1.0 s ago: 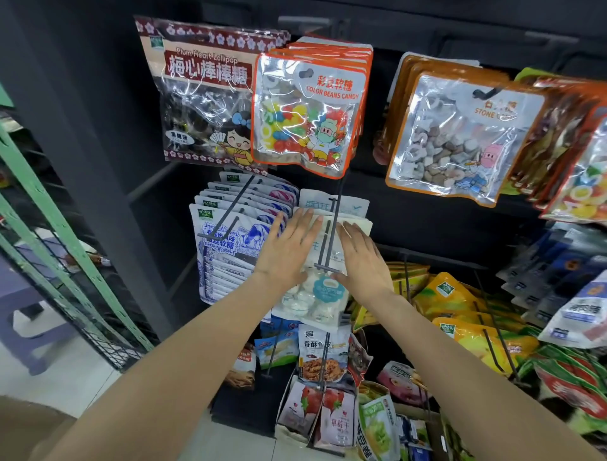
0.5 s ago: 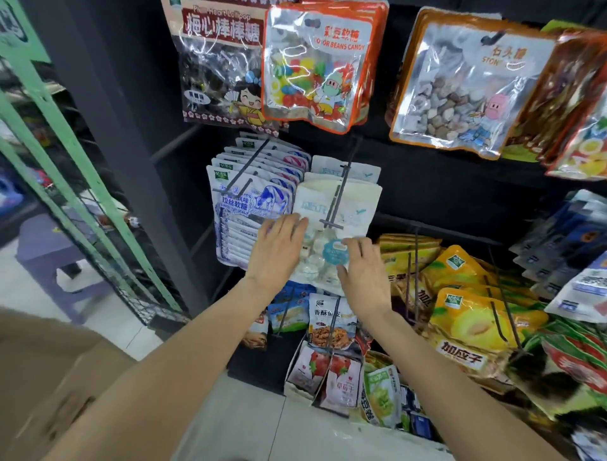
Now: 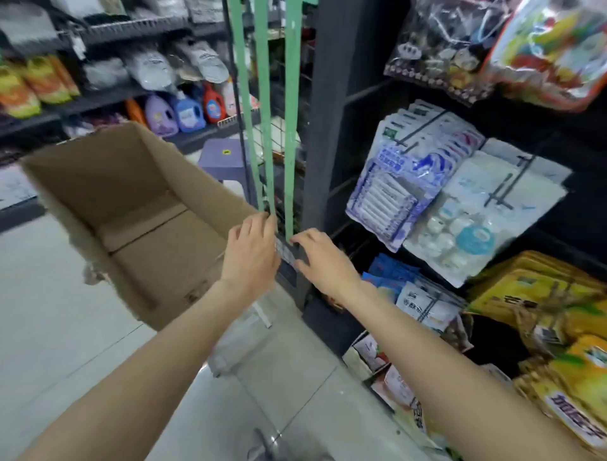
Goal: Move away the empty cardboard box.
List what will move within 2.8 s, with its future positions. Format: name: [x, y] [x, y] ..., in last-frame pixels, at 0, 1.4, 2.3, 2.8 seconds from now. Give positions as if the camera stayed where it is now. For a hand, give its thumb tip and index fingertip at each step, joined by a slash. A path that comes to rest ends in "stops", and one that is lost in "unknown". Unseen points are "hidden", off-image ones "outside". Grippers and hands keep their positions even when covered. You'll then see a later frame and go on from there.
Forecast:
empty cardboard box: [147, 223] outside outside outside
left hand: [270, 254]/[268, 222] outside outside outside
right hand: [298, 258]/[292, 236] outside outside outside

